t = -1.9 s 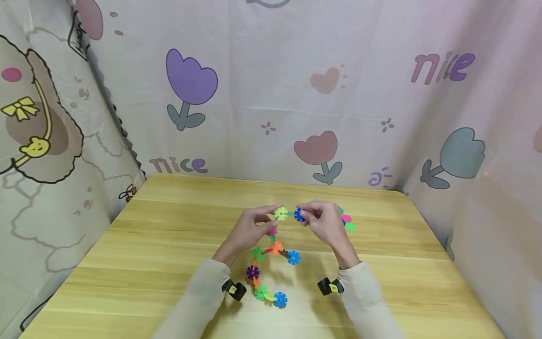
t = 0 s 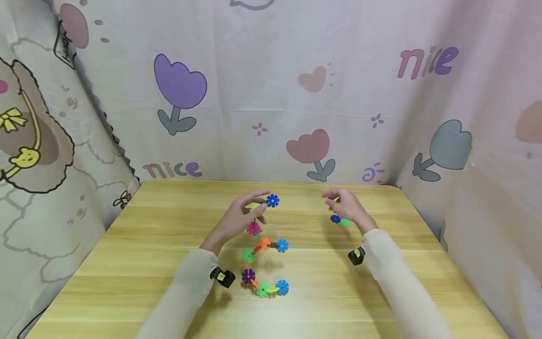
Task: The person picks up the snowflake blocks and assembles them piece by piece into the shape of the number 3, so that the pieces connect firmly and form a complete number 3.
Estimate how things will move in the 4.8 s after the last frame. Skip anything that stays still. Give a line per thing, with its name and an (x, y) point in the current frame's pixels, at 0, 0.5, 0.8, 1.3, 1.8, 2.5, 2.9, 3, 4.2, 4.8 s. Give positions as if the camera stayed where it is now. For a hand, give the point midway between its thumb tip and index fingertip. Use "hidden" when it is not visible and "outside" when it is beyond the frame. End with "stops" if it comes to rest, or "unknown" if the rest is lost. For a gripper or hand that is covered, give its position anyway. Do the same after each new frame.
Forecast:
teal snowflake block: (332, 208) (332, 208) (330, 209) (329, 210) (325, 204) (306, 200) (297, 199) (295, 199) (281, 199) (283, 198)
right hand: (320, 200) (326, 207) (325, 211) (326, 208) (323, 201) (303, 197) (294, 195) (293, 196) (279, 199) (282, 199)

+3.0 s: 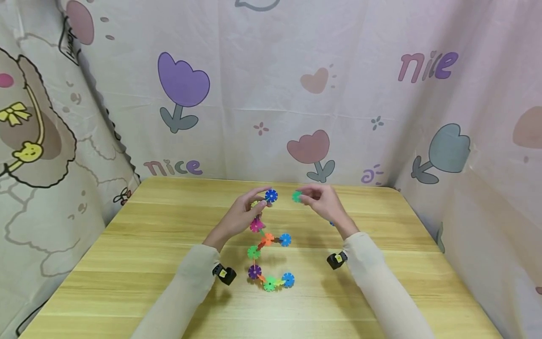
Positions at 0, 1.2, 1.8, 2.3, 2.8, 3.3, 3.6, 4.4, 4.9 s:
teal snowflake block: (297, 197) (284, 197) (287, 196) (289, 197) (284, 196) stops
right hand: (294, 195) (280, 199) (283, 198) (284, 199) (297, 192) (318, 203) (324, 214) (329, 225) (323, 222)

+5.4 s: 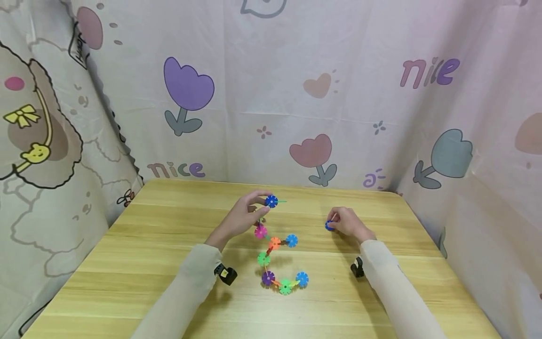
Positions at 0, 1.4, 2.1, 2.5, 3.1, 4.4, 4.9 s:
dark blue snowflake block: (271, 202) (271, 200) (271, 202) (273, 203) (270, 202) (261, 208) (260, 208)
dark blue snowflake block: (329, 226) (295, 199) (291, 202) (290, 203) (288, 201) (280, 205) (279, 203)
right hand: (324, 225) (288, 198) (284, 198) (282, 200) (316, 194) (337, 220) (337, 222)

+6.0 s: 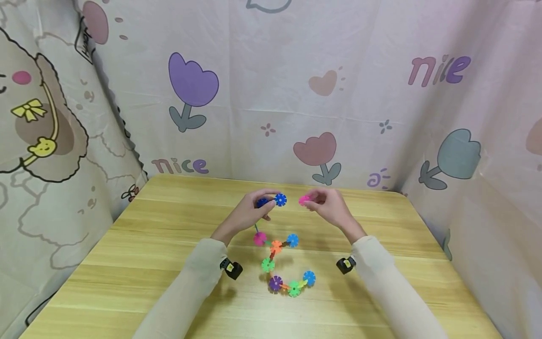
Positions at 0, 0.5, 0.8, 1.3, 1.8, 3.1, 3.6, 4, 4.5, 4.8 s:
pink snowflake block: (305, 201) (296, 203) (294, 205) (293, 207) (294, 202) (284, 201) stops
light green snowflake block: (350, 229) (350, 229) (350, 229) (350, 229) (350, 229) (348, 227) (340, 224) (315, 213) (295, 206) (293, 205)
right hand: (298, 203) (289, 208) (288, 210) (286, 211) (287, 207) (342, 231) (333, 230) (309, 214) (287, 206) (285, 206)

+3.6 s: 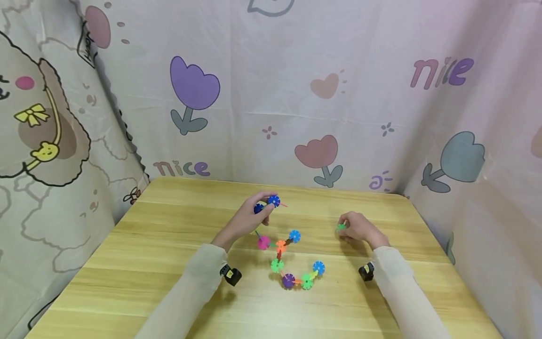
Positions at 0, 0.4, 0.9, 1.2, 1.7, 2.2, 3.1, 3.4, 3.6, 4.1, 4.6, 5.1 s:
multicolored snowflake block assembly: (281, 246) (282, 246) (284, 248) (286, 247) (289, 247) (293, 240) (286, 228) (286, 215) (287, 212) (297, 211) (299, 220) (300, 235)
dark blue snowflake block: (258, 208) (258, 209) (262, 209) (263, 209) (264, 210) (259, 211) (252, 203) (251, 199) (250, 196) (266, 188) (278, 193) (290, 205)
teal snowflake block: hidden hidden hidden hidden hidden hidden hidden hidden hidden hidden (272, 195) (283, 205)
dark blue snowflake block: (274, 201) (274, 201) (279, 203) (279, 202) (279, 200) (272, 200) (258, 196) (258, 197) (258, 198) (258, 201) (266, 199) (277, 205)
pink snowflake block: (284, 204) (285, 205) (287, 206) (287, 206) (287, 203) (282, 199) (265, 192) (256, 194) (257, 198) (259, 209) (266, 207) (271, 208)
light green snowflake block: (341, 227) (317, 216) (296, 210) (295, 209) (295, 207) (291, 198) (273, 191) (269, 199) (266, 205) (260, 218) (265, 216) (267, 213)
left hand: (270, 201) (271, 201) (274, 203) (275, 203) (277, 203) (267, 201) (256, 197) (247, 202) (247, 203) (255, 194) (264, 200) (266, 205)
right hand: (335, 233) (311, 217) (289, 209) (287, 209) (287, 206) (300, 203) (298, 249) (312, 230) (311, 226) (311, 219) (311, 233) (308, 243)

